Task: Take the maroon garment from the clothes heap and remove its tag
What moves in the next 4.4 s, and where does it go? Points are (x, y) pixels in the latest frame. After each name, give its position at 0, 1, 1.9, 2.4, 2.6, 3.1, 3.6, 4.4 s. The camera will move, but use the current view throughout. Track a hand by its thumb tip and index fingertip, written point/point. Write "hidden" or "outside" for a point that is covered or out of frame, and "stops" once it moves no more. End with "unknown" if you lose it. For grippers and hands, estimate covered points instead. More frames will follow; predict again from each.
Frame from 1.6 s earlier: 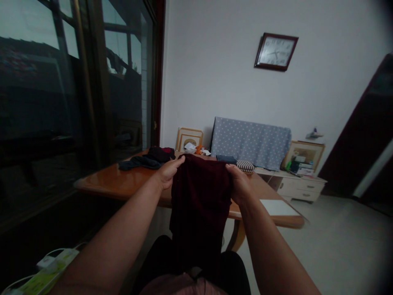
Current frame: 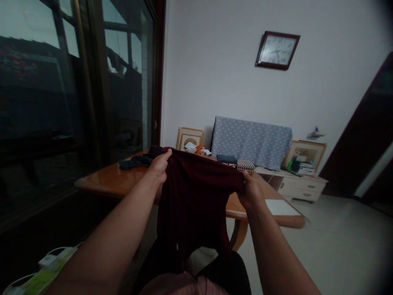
maroon garment: (196, 203) (199, 216) (201, 213) (192, 212) (193, 212) (196, 212) (202, 218) (200, 216)
left hand: (175, 150)/(179, 154) (190, 168)/(189, 164) (188, 179)/(193, 175) (194, 168)/(194, 166) (189, 167)/(188, 167) (184, 166)/(182, 167) (201, 183)/(200, 189) (191, 176)/(190, 177)

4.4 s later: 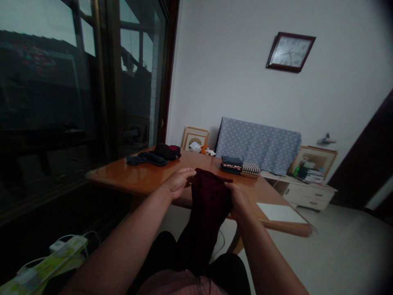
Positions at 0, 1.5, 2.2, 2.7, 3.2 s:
maroon garment: (205, 215) (201, 222) (205, 209) (202, 193) (195, 200)
left hand: (198, 175)/(197, 176) (198, 172)/(197, 174) (174, 152)/(175, 151) (159, 141)/(157, 141) (167, 153)/(164, 151)
right hand: (224, 184)/(220, 183) (219, 185)/(217, 184) (247, 170)/(244, 171) (259, 157)/(256, 159) (232, 165)/(233, 165)

